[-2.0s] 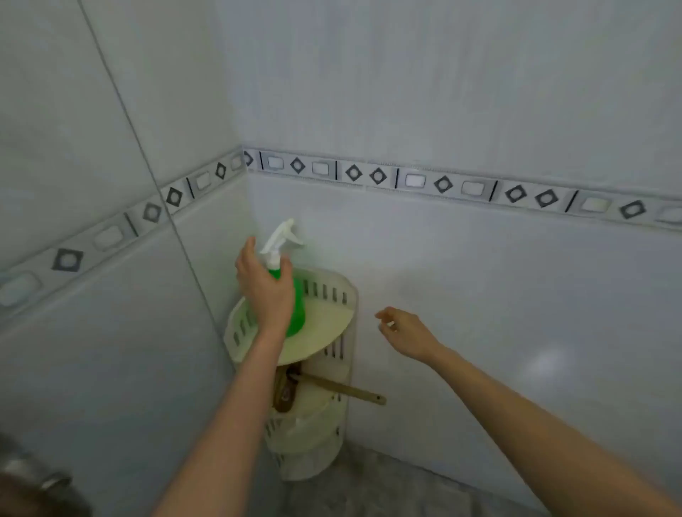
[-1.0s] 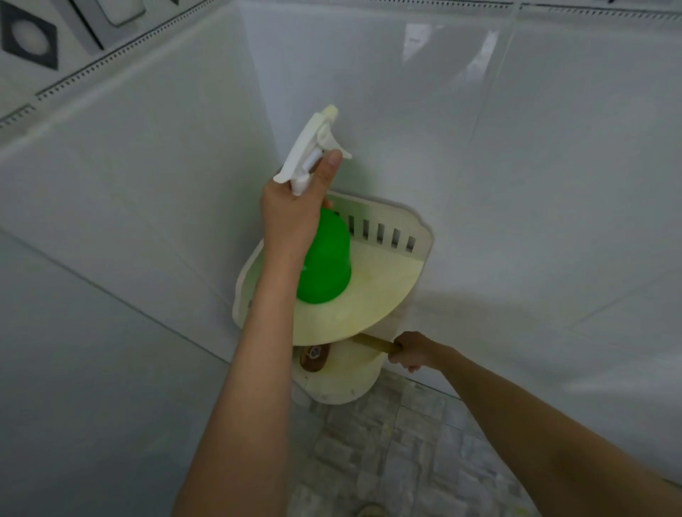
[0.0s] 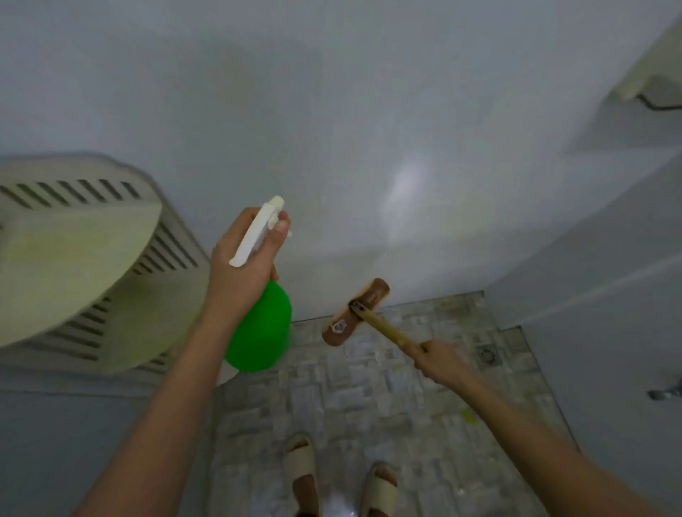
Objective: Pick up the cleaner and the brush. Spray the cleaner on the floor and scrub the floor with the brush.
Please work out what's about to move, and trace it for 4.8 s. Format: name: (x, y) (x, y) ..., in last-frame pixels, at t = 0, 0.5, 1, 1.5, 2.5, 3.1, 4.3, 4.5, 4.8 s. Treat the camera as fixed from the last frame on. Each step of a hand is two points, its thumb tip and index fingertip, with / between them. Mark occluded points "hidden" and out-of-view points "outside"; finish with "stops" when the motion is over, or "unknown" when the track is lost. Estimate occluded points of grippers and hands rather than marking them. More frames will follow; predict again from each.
green spray bottle: (263, 314) (399, 381) (384, 367) (374, 378) (369, 387) (348, 393) (393, 392) stops
wooden-handled scrub brush: (372, 319) (531, 362) (485, 364) (461, 364) (461, 377) (453, 381) (482, 411) (482, 411) (468, 404)
left hand: (281, 220)/(283, 224) (448, 317)/(449, 327) (430, 345)/(421, 352) (418, 356)/(408, 366) (411, 363)/(403, 374) (392, 369)/(384, 378) (442, 380)/(429, 384) (444, 378)/(432, 387) (438, 371)/(432, 382)
right hand: (397, 338)/(421, 365) (537, 390)/(538, 418) (491, 379)/(481, 391) (471, 372)/(463, 382) (472, 384)/(465, 394) (463, 387)/(457, 396) (490, 421)/(482, 428) (490, 421)/(481, 428) (476, 415)/(472, 420)

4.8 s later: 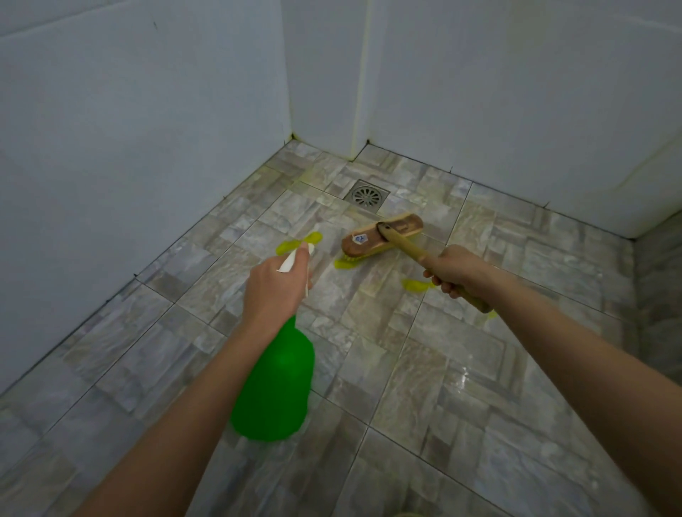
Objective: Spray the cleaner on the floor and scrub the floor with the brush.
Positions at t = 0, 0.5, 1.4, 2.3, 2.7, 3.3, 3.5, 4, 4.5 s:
green spray bottle: (277, 368) (224, 354) (188, 326) (212, 314) (221, 334) (212, 331) (215, 319) (213, 284) (213, 234)
wooden-handled scrub brush: (397, 240) (351, 242) (288, 219) (316, 184) (302, 176) (318, 186) (303, 173) (313, 173) (292, 146)
left hand: (301, 240)/(313, 275) (224, 226)/(252, 255) (186, 197)/(206, 215) (245, 198)/(252, 229) (253, 215)/(259, 253) (246, 216)/(251, 255) (239, 205)/(242, 248) (226, 179)/(243, 209) (206, 140)/(229, 156)
right hand: (423, 258)/(426, 275) (366, 235)/(372, 247) (312, 227)/(298, 224) (338, 183)/(338, 189) (319, 175)/(319, 176) (346, 182)/(329, 179) (329, 181)/(315, 176) (332, 160)/(339, 168) (315, 150)/(307, 148)

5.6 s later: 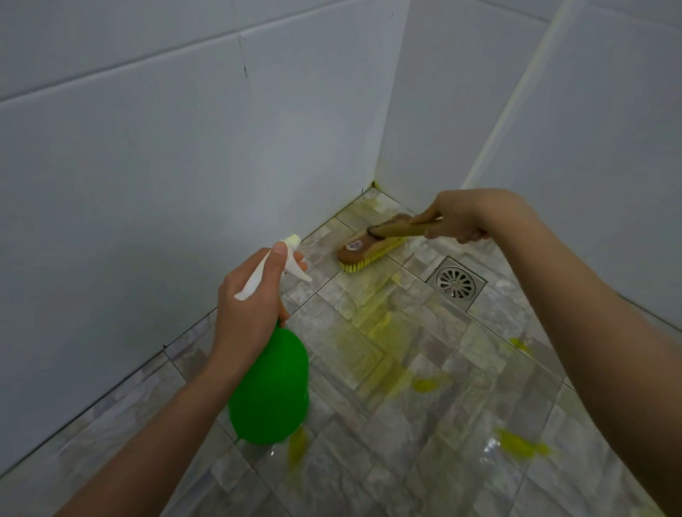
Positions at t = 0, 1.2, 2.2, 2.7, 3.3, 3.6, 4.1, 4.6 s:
green spray bottle: (272, 370) (284, 377) (278, 382) (261, 394) (265, 387) (272, 392) (257, 423) (247, 433)
wooden-handled scrub brush: (390, 230) (406, 226) (387, 239) (360, 231) (359, 229) (340, 246) (389, 258) (383, 237)
left hand: (273, 243)/(302, 261) (295, 248)/(318, 258) (285, 249)/(313, 264) (268, 261)/(296, 271) (266, 254)/(295, 266) (282, 256)/(307, 265) (270, 274)/(303, 290) (259, 278)/(291, 297)
right hand: (424, 224)/(407, 217) (440, 234)/(432, 226) (414, 234)/(407, 229) (385, 245)/(387, 242) (403, 251)/(385, 230) (381, 257)/(361, 242) (412, 251)/(409, 244) (412, 259)/(407, 247)

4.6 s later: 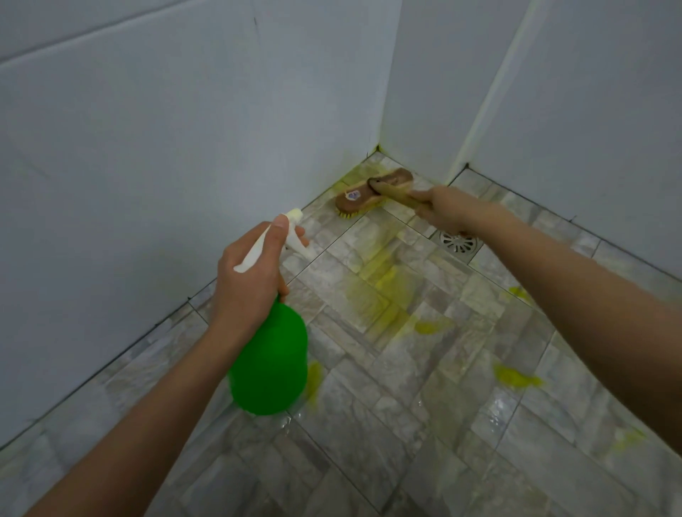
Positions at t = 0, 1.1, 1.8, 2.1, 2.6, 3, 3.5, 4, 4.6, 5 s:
green spray bottle: (272, 344) (279, 395) (259, 399) (238, 403) (211, 413) (180, 422) (195, 403) (226, 370) (237, 355) (243, 353)
wooden-handled scrub brush: (388, 191) (428, 250) (405, 275) (368, 237) (354, 261) (317, 244) (376, 174) (344, 196) (369, 176) (377, 171)
left hand: (276, 213)/(305, 230) (310, 254)/(334, 270) (279, 258)/(305, 274) (255, 254)/(284, 267) (221, 260)/(254, 271) (179, 266)/(217, 282) (196, 259)/(229, 273) (229, 235)/(261, 250) (237, 229)/(269, 242) (241, 230)/(273, 245)
right hand: (416, 209)/(410, 201) (474, 257)/(460, 255) (441, 280)/(445, 281) (404, 249)/(389, 237) (382, 243)/(390, 246) (355, 243)/(362, 251) (407, 203)/(398, 183) (399, 217)/(380, 198) (406, 205)/(393, 183) (415, 191)/(402, 173)

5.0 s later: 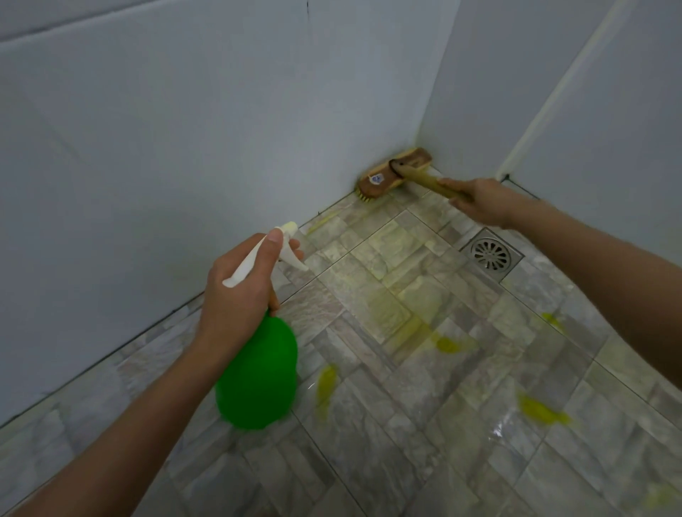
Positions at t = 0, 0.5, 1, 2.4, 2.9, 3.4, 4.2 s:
green spray bottle: (261, 359) (274, 361) (278, 354) (258, 381) (202, 420) (172, 461) (239, 475)
wooden-handled scrub brush: (413, 175) (453, 194) (434, 178) (403, 193) (354, 255) (308, 247) (453, 292)
left hand: (270, 229)/(302, 248) (291, 227)/(320, 242) (294, 222)/(324, 238) (281, 234)/(310, 249) (217, 250)/(253, 270) (185, 287)/(220, 300) (298, 314)/(314, 338)
right hand: (452, 200)/(439, 179) (493, 189)/(476, 183) (472, 188)/(456, 177) (425, 202)/(423, 200) (387, 245)/(401, 257) (348, 261)/(336, 249) (473, 284)/(494, 288)

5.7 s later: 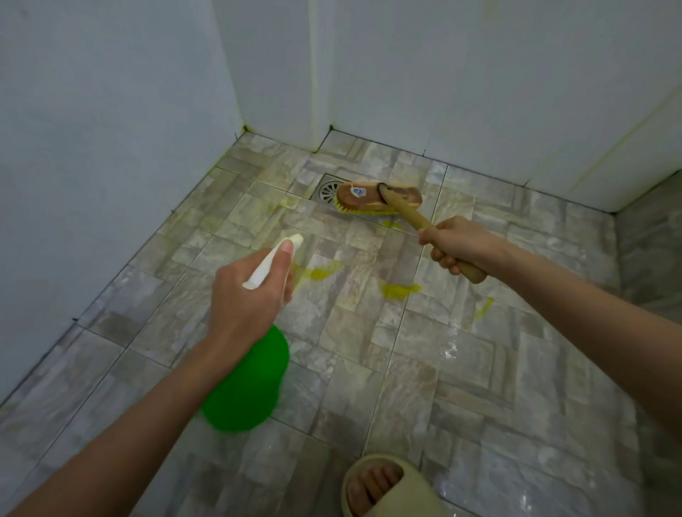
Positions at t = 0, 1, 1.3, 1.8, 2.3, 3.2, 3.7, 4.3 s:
green spray bottle: (252, 365) (224, 395) (222, 398) (222, 400) (228, 392) (221, 383) (221, 357) (211, 344)
wooden-handled scrub brush: (395, 203) (392, 205) (387, 211) (383, 209) (381, 207) (337, 226) (350, 221) (354, 207)
left hand: (282, 241)/(293, 276) (293, 260)/(278, 303) (288, 263)/(276, 305) (289, 267)/(277, 307) (290, 263)/(287, 302) (264, 248)/(269, 289) (248, 228)/(268, 247) (232, 211)/(257, 230)
right hand: (421, 233)/(421, 247) (412, 233)/(415, 247) (405, 232)/(414, 251) (406, 225)/(417, 249) (404, 229)/(415, 250) (367, 241)/(392, 254) (380, 233)/(405, 247) (381, 226)/(402, 240)

